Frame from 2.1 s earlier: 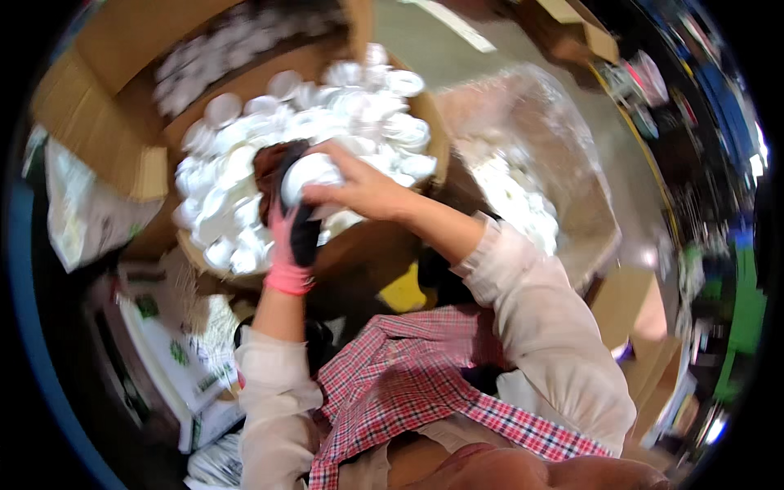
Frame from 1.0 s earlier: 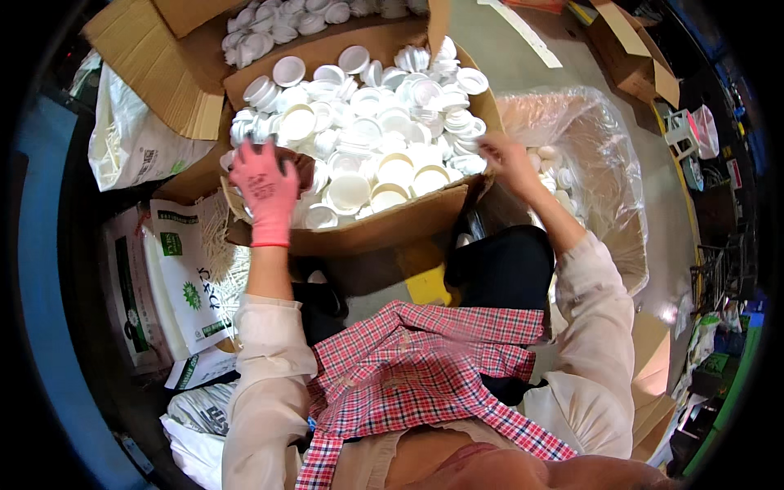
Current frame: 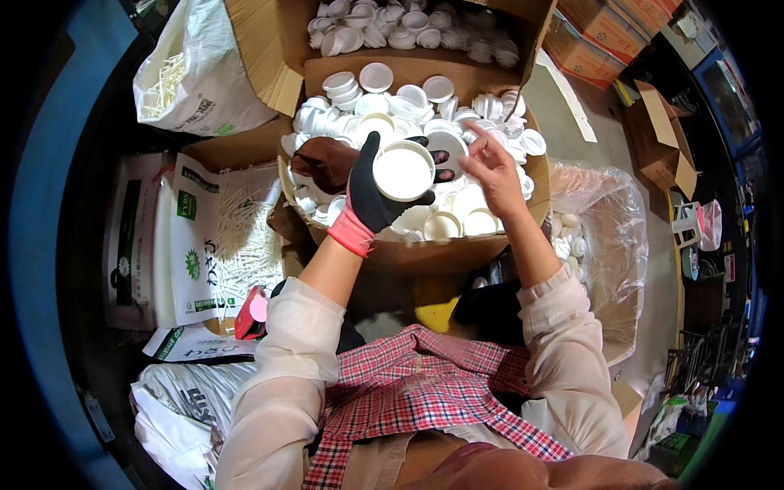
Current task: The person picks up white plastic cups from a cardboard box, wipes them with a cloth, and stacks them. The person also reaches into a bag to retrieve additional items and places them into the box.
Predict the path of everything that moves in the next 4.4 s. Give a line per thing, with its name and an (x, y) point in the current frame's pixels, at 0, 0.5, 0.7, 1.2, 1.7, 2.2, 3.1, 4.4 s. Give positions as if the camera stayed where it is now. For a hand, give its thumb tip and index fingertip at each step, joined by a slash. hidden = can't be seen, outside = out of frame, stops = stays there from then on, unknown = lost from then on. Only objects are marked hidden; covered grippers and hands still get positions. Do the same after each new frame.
shallow white plastic cup: (403, 170) (424, 174) (427, 180) (428, 182) (427, 179) (458, 195) (457, 194) hidden
stepped white plastic cup: (446, 152) (471, 174) (451, 183) (450, 184) (450, 181) (473, 189) (469, 189) hidden
left hand: (367, 133)/(424, 139) (441, 185)/(431, 146) (453, 194)/(443, 152) (448, 191)/(445, 155) (458, 198)/(449, 158) (459, 215)/(446, 180) (454, 207)/(447, 181) (387, 162)/(399, 140)
right hand: (461, 160)/(469, 158) (456, 216)/(472, 156) (443, 219)/(455, 165) (445, 220)/(453, 172) (442, 224)/(458, 170) (499, 153)/(477, 175) (481, 150)/(470, 176) (558, 272)/(570, 266)

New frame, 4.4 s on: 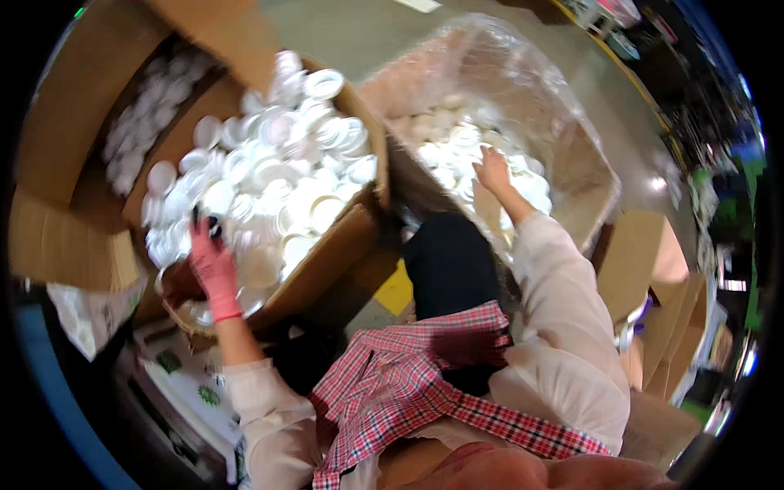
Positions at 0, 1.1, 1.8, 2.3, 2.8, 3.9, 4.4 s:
shallow white plastic cup: hidden (188, 262) (201, 237) (194, 260) (196, 273) stops
stepped white plastic cup: hidden (252, 164) (246, 259) (214, 255) stops
left hand: (215, 241)/(205, 218) (153, 268)/(170, 229) (189, 260)/(184, 231) (154, 271)/(171, 225) (215, 266)/(186, 238) (234, 266)/(190, 242) (227, 268)/(193, 242)
right hand: (473, 163)/(483, 146) (238, 173)/(244, 147) (276, 260)/(231, 263) (240, 273)/(198, 229) (233, 286)/(186, 249) (243, 287)/(197, 256) (238, 279)/(192, 256)

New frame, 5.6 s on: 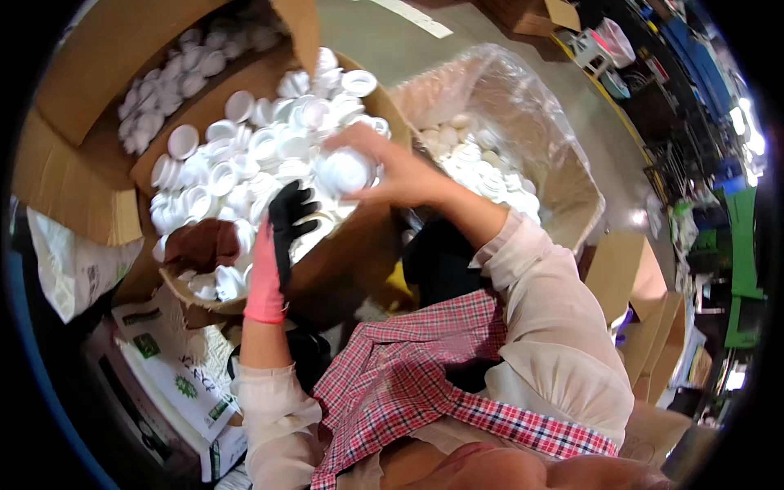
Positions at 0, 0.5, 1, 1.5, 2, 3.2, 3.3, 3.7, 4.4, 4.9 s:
shallow white plastic cup: hidden hidden (253, 201) (239, 207) (206, 210) (238, 205) (236, 206) (240, 204) (295, 188) hidden
stepped white plastic cup: hidden hidden hidden hidden (266, 170) (258, 192) (257, 193) (258, 190) (310, 179) (476, 160)
left hand: (283, 202)/(299, 187) (250, 202)/(241, 193) (256, 213)/(247, 201) (181, 224)/(232, 185) (233, 220)/(196, 194) (268, 218)/(233, 191) (265, 220)/(231, 194) (267, 214)/(251, 177) (268, 208)/(269, 190) (237, 198)/(242, 191)
right hand: (355, 193)/(340, 147) (490, 167)/(499, 165) (359, 157)/(341, 144) (272, 172)/(273, 135) (273, 196)/(263, 152) (266, 223)/(248, 171) (266, 224)/(248, 173) (260, 202)/(247, 162) (313, 193)/(300, 144) (473, 168)/(488, 159)

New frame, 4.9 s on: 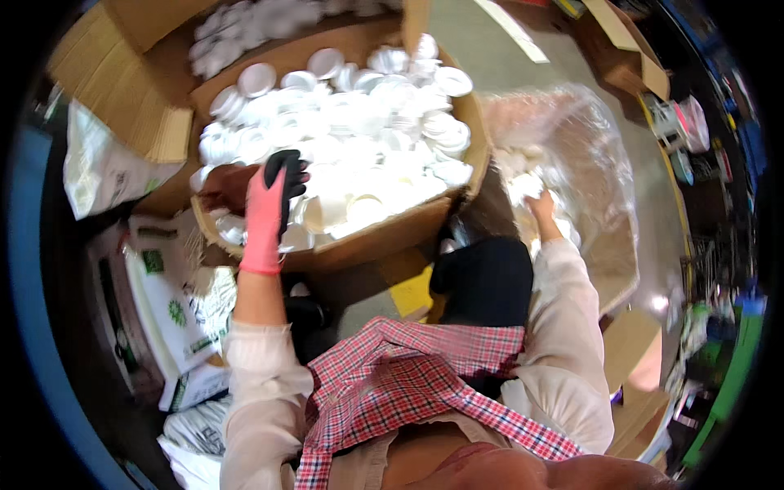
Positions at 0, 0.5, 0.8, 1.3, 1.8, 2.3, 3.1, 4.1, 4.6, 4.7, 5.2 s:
shallow white plastic cup: hidden (327, 211) (271, 172) (254, 172) (291, 168) (283, 159) (291, 181) (323, 180) (327, 170) (387, 161) hidden
stepped white plastic cup: hidden hidden hidden (336, 174) (320, 197) (337, 157) (304, 178) (335, 173) (344, 170) (401, 163) (516, 185)
left hand: (288, 162)/(294, 155) (278, 164)/(283, 160) (238, 183)/(251, 161) (280, 189)/(239, 158) (310, 185)/(270, 157) (308, 172)/(266, 146) (328, 206)/(284, 151) (336, 195)/(314, 151) (325, 179)/(330, 167) (322, 177)/(339, 162) (280, 169)/(290, 159)
right hand: (522, 194)/(538, 190) (336, 203)/(334, 185) (286, 176)/(287, 155) (344, 187)/(338, 151) (319, 159)/(314, 148) (321, 194)/(335, 130) (323, 207)/(298, 155) (340, 129)/(328, 143) (348, 194)/(337, 144) (407, 181)/(403, 122) (525, 199)/(538, 188)

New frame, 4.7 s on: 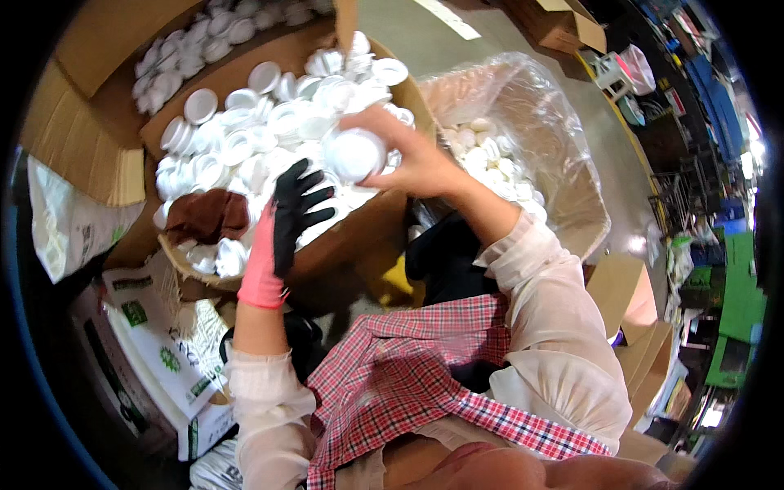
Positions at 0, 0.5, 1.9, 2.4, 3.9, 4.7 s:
stepped white plastic cup: (360, 154) (476, 163) hidden hidden hidden hidden
shallow white plastic cup: hidden hidden (226, 194) (225, 188) (238, 193) (298, 180)
stepped white plastic cup: hidden hidden hidden (290, 145) (261, 180) (312, 164)
left hand: (285, 181)/(299, 165) (243, 181)/(251, 170) (196, 197)/(226, 162) (262, 201)/(231, 164) (275, 199)/(237, 169) (307, 204)/(277, 174)
right hand: (369, 171)/(357, 114) (487, 175)/(499, 163) (300, 170)/(303, 159) (311, 137)/(292, 110) (278, 217)/(248, 164) (307, 115)/(303, 148)

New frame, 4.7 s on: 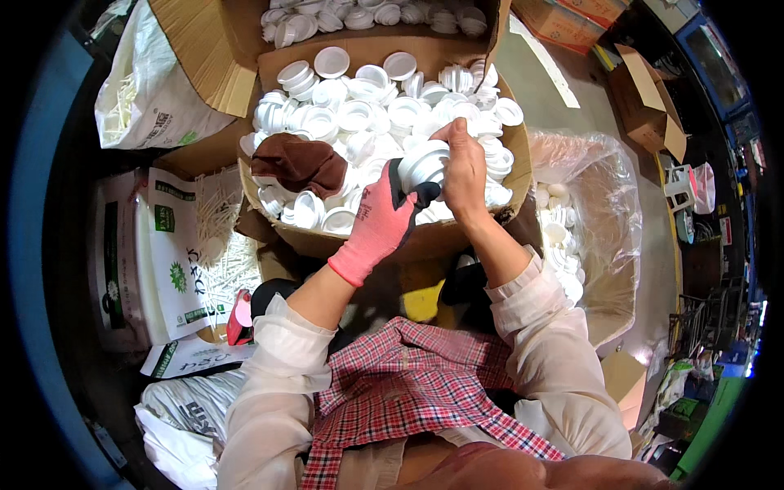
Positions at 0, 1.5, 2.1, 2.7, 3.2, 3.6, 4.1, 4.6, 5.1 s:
shallow white plastic cup: hidden (426, 180) (354, 146) (363, 157) (376, 168) (374, 169) (407, 174) (413, 174) (560, 145)
stepped white plastic cup: hidden hidden hidden (428, 143) (402, 167) (399, 167) (425, 165) (429, 164) (573, 150)
left hand: (411, 195)/(393, 157) (400, 175)/(391, 168) (366, 172)/(351, 128) (375, 168)/(372, 136) (408, 199)/(393, 137) (406, 194)/(390, 139) (414, 194)/(401, 162) (407, 189)/(398, 165) (396, 165)/(410, 156)
right hand: (456, 119)/(430, 144) (438, 172)/(441, 170) (422, 173)/(426, 165) (425, 169)/(423, 122) (404, 196)/(402, 147) (401, 197)/(398, 148) (443, 126)/(426, 153) (444, 120)/(426, 148) (551, 169)/(573, 144)

